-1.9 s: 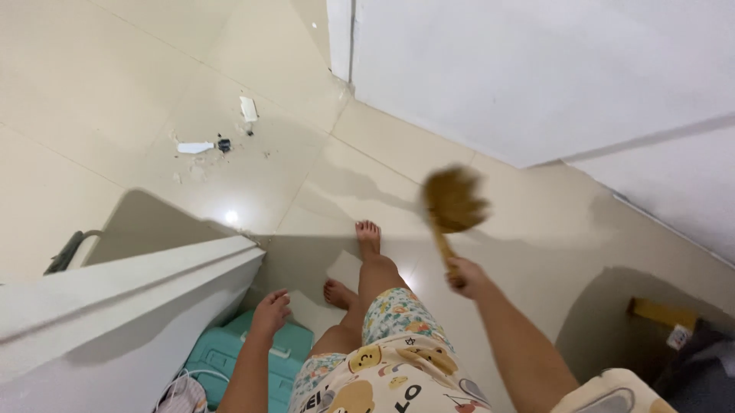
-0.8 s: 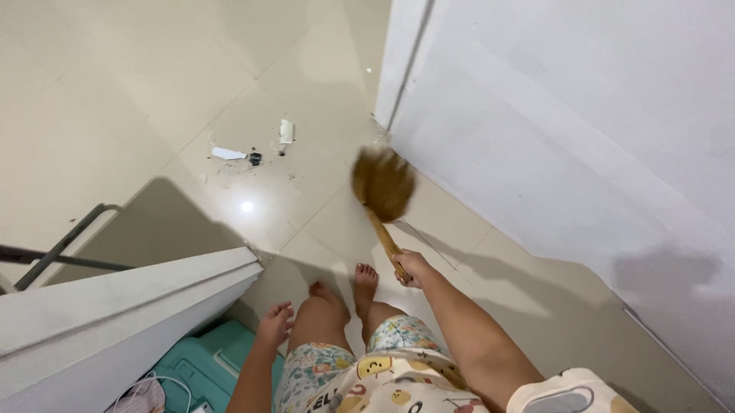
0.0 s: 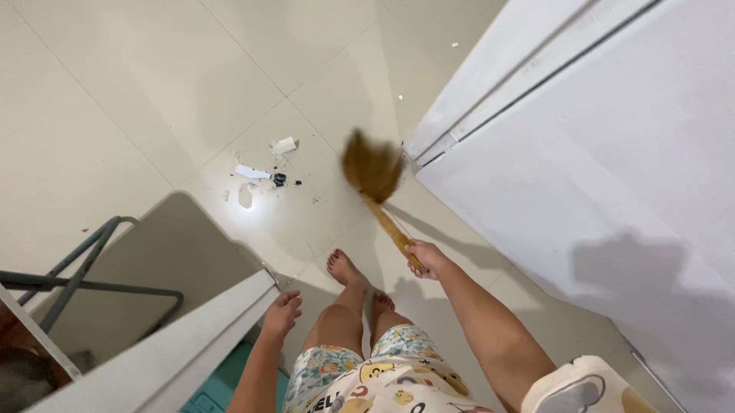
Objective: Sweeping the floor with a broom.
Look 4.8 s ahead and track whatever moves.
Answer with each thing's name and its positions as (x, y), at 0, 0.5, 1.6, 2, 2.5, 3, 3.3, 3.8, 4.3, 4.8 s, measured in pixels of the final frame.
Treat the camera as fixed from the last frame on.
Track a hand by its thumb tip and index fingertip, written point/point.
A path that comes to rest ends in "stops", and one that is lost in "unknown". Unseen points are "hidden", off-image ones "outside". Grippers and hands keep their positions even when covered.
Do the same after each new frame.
brown grass broom: (376, 206) (385, 136) (325, 187) (392, 195) (291, 194) (374, 186) (346, 230) (269, 130) (274, 240) (340, 315)
left hand: (300, 297)/(300, 293) (276, 283)/(277, 281) (276, 289)/(278, 285) (277, 291)/(279, 287) (276, 304)/(279, 300) (276, 290)/(278, 287) (273, 304)/(276, 301) (284, 321)/(286, 317) (334, 305)/(335, 301) (364, 357)/(362, 353)
right hand: (406, 247)/(403, 242) (407, 191)/(408, 189) (380, 231)/(378, 227) (413, 253)/(412, 245) (341, 219)/(339, 226) (406, 243)/(404, 229) (372, 251)/(373, 256) (334, 185)/(338, 173) (371, 240)/(369, 229) (361, 279)/(368, 285)

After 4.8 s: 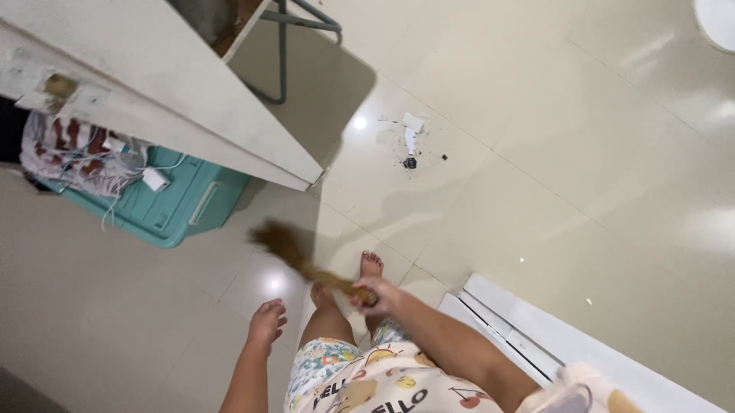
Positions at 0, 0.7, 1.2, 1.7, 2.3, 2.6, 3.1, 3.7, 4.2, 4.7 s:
brown grass broom: (314, 272) (371, 155) (320, 250) (384, 179) (368, 157) (332, 254) (382, 197) (398, 135) (515, 218) (417, 231)
left hand: (281, 307)/(281, 301) (290, 310)/(290, 304) (294, 297)/(294, 293) (292, 293)/(293, 288) (303, 283)/(302, 278) (302, 287)/(302, 282) (299, 292)/(299, 287) (315, 276)/(316, 271) (328, 242)/(330, 240) (311, 205)/(312, 203)
right hand: (353, 284)/(348, 291) (412, 198)/(414, 188) (380, 300)/(378, 294) (410, 228)/(413, 222) (424, 225)/(423, 217) (394, 298)/(394, 291) (404, 226)/(404, 229) (452, 220)/(452, 207) (516, 308)/(520, 302) (423, 260)/(413, 260)

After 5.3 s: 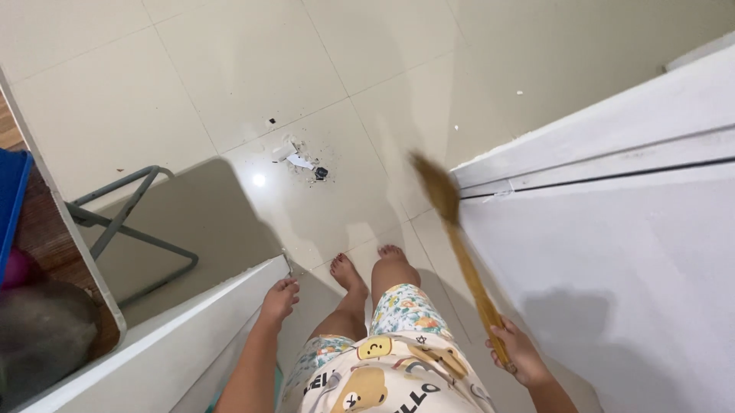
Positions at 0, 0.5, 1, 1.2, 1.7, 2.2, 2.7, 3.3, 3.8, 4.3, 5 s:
brown grass broom: (457, 241) (367, 214) (463, 267) (467, 290) (420, 187) (453, 84) (442, 139) (502, 96) (410, 116) (511, 92) (486, 53)
left hand: (298, 283)/(298, 281) (291, 294)/(291, 289) (309, 271)/(309, 268) (309, 271)/(309, 267) (296, 276)/(296, 274) (323, 235)/(321, 236) (361, 181)/(357, 183) (370, 178)/(365, 181) (363, 186)/(357, 188) (373, 157)/(367, 159) (378, 155)/(372, 158)
right hand: (493, 326)/(493, 315) (405, 262)/(399, 266) (509, 331)/(506, 324) (484, 318)/(482, 328) (431, 242)/(428, 237) (481, 168)/(484, 157) (461, 165)/(456, 169) (500, 145)/(495, 141) (453, 149)/(448, 153) (500, 141)/(497, 138) (510, 119)/(508, 118)

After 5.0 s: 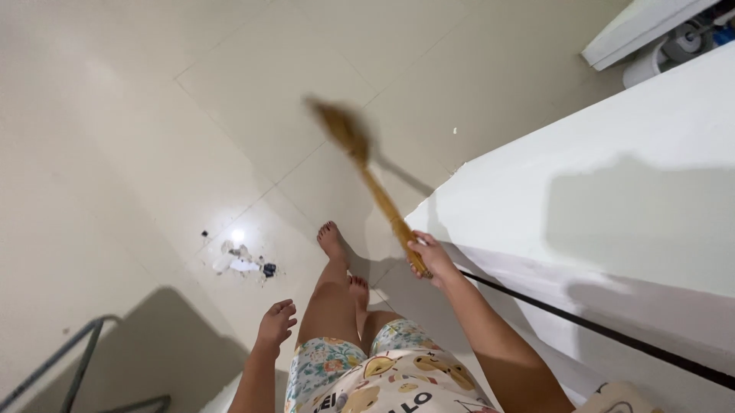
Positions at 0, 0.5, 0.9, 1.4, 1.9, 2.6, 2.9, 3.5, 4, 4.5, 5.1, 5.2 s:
brown grass broom: (369, 178) (343, 270) (290, 259) (304, 347) (145, 348) (327, 346) (252, 336) (344, 340) (185, 280) (71, 353) (164, 345) (152, 316)
pile of white and black scraps: (243, 263) (243, 263) (243, 263) (243, 263) (199, 268) (197, 258) stops
left hand: (294, 305)/(293, 301) (285, 362)/(286, 355) (257, 407)/(259, 397) outside outside outside outside outside outside (181, 407)/(189, 398) outside/(211, 408) outside/(211, 408)
right hand: (410, 243)/(412, 234) (365, 286)/(364, 293) (351, 318)/(352, 297) (312, 368)/(317, 371) (204, 365)/(205, 353) (350, 383)/(355, 375) (290, 369)/(296, 360) (351, 365)/(356, 366) (215, 284)/(221, 286) (190, 350)/(190, 330) (200, 304)/(202, 301) (188, 277)/(190, 275)

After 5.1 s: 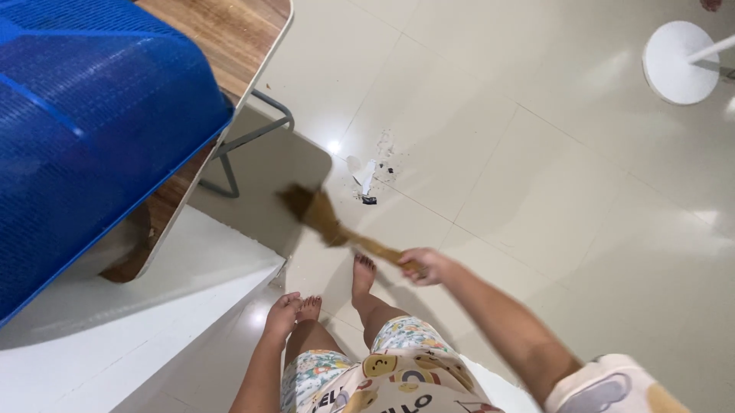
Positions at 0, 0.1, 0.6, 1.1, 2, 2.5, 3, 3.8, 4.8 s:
brown grass broom: (349, 237) (370, 218) (361, 176) (350, 257) (284, 243) (293, 216) (307, 232) (184, 253) (301, 231)
left hand: (302, 300)/(301, 295) (300, 299)/(301, 294) (303, 299)/(304, 295) (297, 306)/(299, 300) (273, 335)/(274, 330) (278, 330)/(280, 326) (275, 337)/(277, 331) (225, 360)/(234, 350) (238, 353)/(247, 345)
right hand: (399, 260)/(399, 259) (421, 244)/(417, 239) (435, 239)/(429, 218) (405, 286)/(402, 274) (328, 257)/(329, 256) (358, 261)/(356, 244) (363, 252)/(361, 251) (221, 257)/(216, 252) (375, 259)/(369, 257)

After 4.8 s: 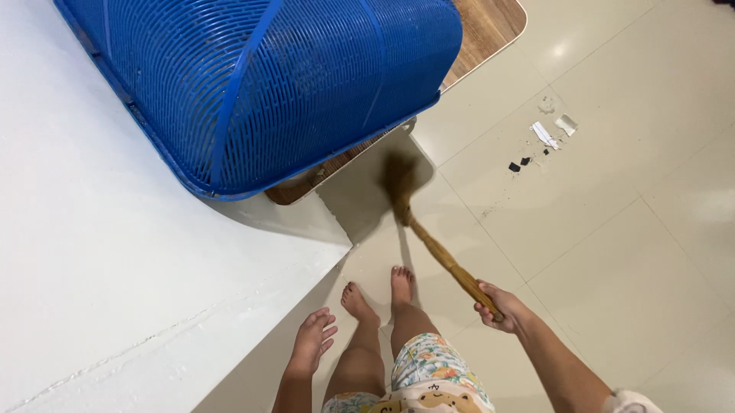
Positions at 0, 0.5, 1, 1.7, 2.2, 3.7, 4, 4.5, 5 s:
brown grass broom: (417, 228) (388, 171) (377, 178) (424, 207) (393, 165) (429, 238) (499, 184) (429, 258) (509, 186)
left hand: (325, 314)/(328, 310) (338, 315)/(338, 312) (344, 317)/(346, 314) (359, 304)/(359, 300) (351, 300)/(349, 296) (370, 295)/(369, 290) (368, 296)/(369, 292) (375, 288)/(377, 285) (391, 267)/(392, 264)
right hand: (483, 284)/(474, 280) (422, 206)/(411, 209) (423, 211)/(418, 221) (492, 281)/(480, 282) (429, 193)/(426, 202) (475, 267)/(465, 273) (504, 252)/(511, 243) (489, 304)/(484, 298) (518, 272)/(522, 256)

